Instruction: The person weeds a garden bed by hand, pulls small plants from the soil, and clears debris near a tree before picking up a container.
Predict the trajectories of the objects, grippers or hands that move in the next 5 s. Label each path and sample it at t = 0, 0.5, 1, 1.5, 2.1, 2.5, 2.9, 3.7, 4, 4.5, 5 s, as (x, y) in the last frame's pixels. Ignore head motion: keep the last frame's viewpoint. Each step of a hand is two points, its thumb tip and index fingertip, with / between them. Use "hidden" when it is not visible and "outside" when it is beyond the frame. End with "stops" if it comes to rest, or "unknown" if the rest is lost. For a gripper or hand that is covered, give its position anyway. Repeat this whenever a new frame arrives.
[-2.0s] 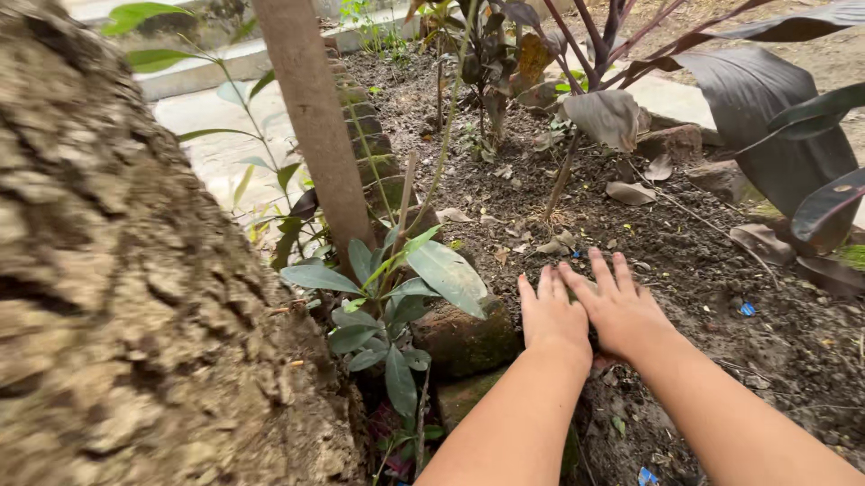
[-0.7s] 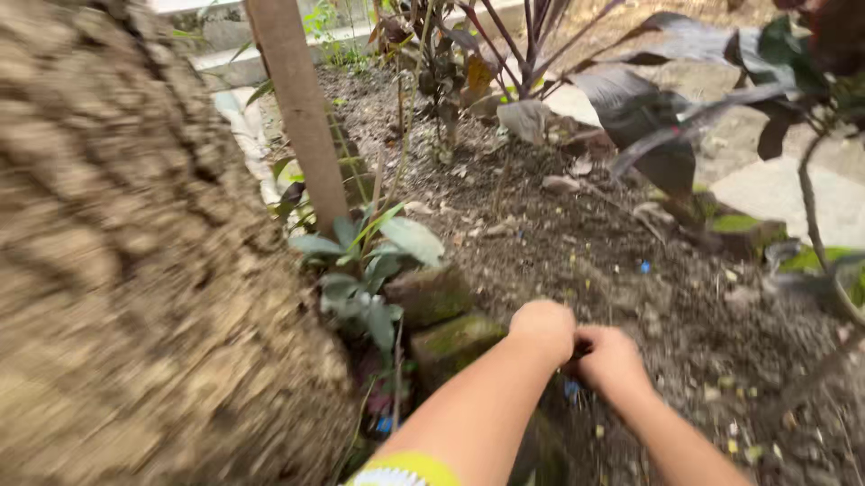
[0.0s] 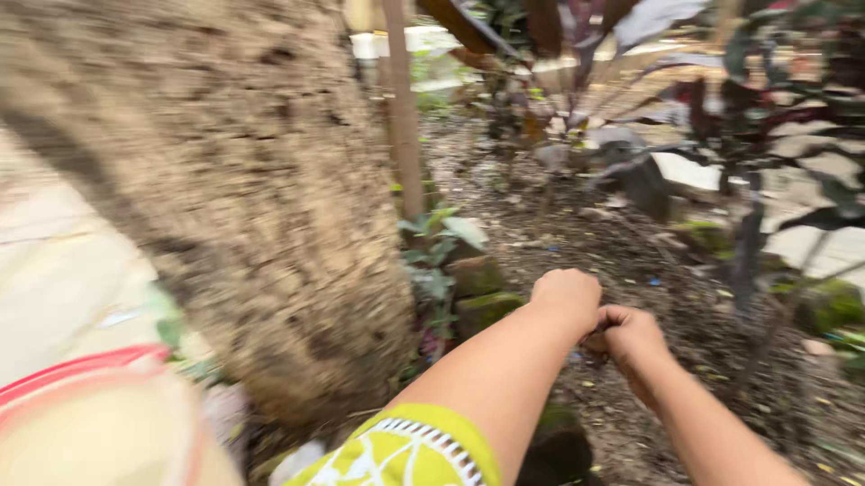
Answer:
left hand: (580, 327)/(581, 309) (485, 326)/(476, 307) (442, 318)/(438, 305) (457, 339)/(461, 330) (562, 370)/(561, 357) (548, 363)/(546, 352) (496, 342)/(495, 332) (355, 330)/(363, 321) (211, 350)/(226, 339) (181, 391)/(180, 381) (351, 413)/(353, 403)
right hand: (584, 342)/(583, 332) (496, 331)/(489, 320) (454, 323)/(445, 304) (532, 329)/(520, 313) (585, 380)/(582, 374) (552, 378)/(556, 380) (510, 319)/(513, 323) (371, 325)/(381, 344) (217, 335)/(242, 346) (225, 384)/(255, 362) (399, 384)/(420, 378)

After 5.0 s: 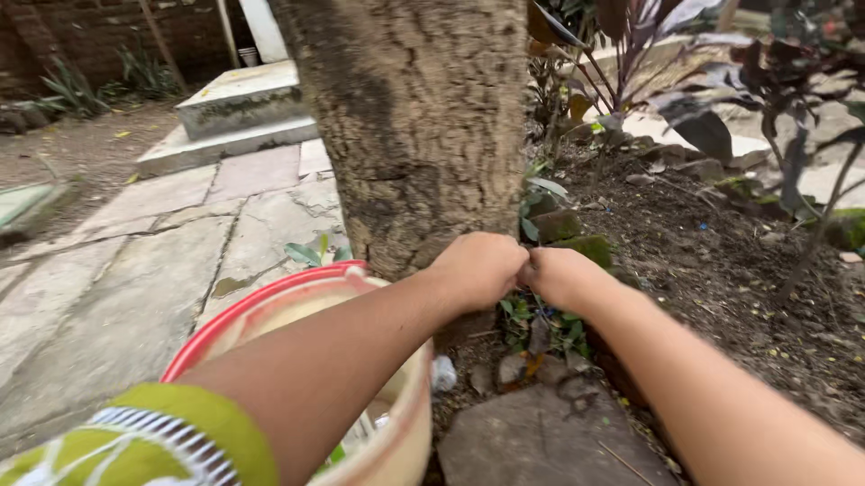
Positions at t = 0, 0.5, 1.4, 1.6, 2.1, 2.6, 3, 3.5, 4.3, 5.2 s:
small white, green and purple plastic paint tub: (350, 437) (350, 437) (350, 437) (350, 437) (350, 437) (345, 424) (313, 404) (278, 372) (407, 308) outside
left hand: (506, 280)/(504, 276) (493, 282)/(500, 277) (341, 348)/(347, 343) (332, 390)/(338, 383) (330, 398)/(333, 390) (329, 401)/(330, 388) (321, 401)/(324, 382) (280, 359)/(291, 328) (412, 273)/(423, 227) outside
right hand: (522, 272)/(532, 271) (513, 276)/(519, 285) (350, 349)/(353, 344) (336, 385)/(342, 380) (305, 433)/(314, 420) (319, 417)/(332, 386) (314, 389)/(335, 365) (298, 353)/(329, 334) (439, 265)/(479, 263) outside

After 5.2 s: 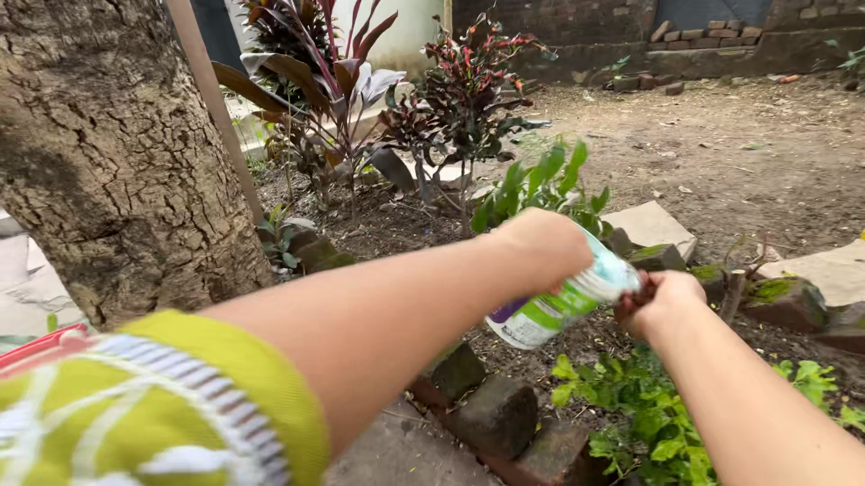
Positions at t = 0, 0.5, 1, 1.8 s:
small white, green and purple plastic paint tub: (558, 297) (588, 323) (620, 322) (632, 324)
left hand: (554, 287)/(561, 277) (575, 310)/(590, 292) (617, 290)/(615, 290) (643, 288)/(637, 286)
right hand: (649, 280)/(641, 276) (640, 320)/(640, 311) (665, 327)/(663, 325) (687, 318)/(681, 314)

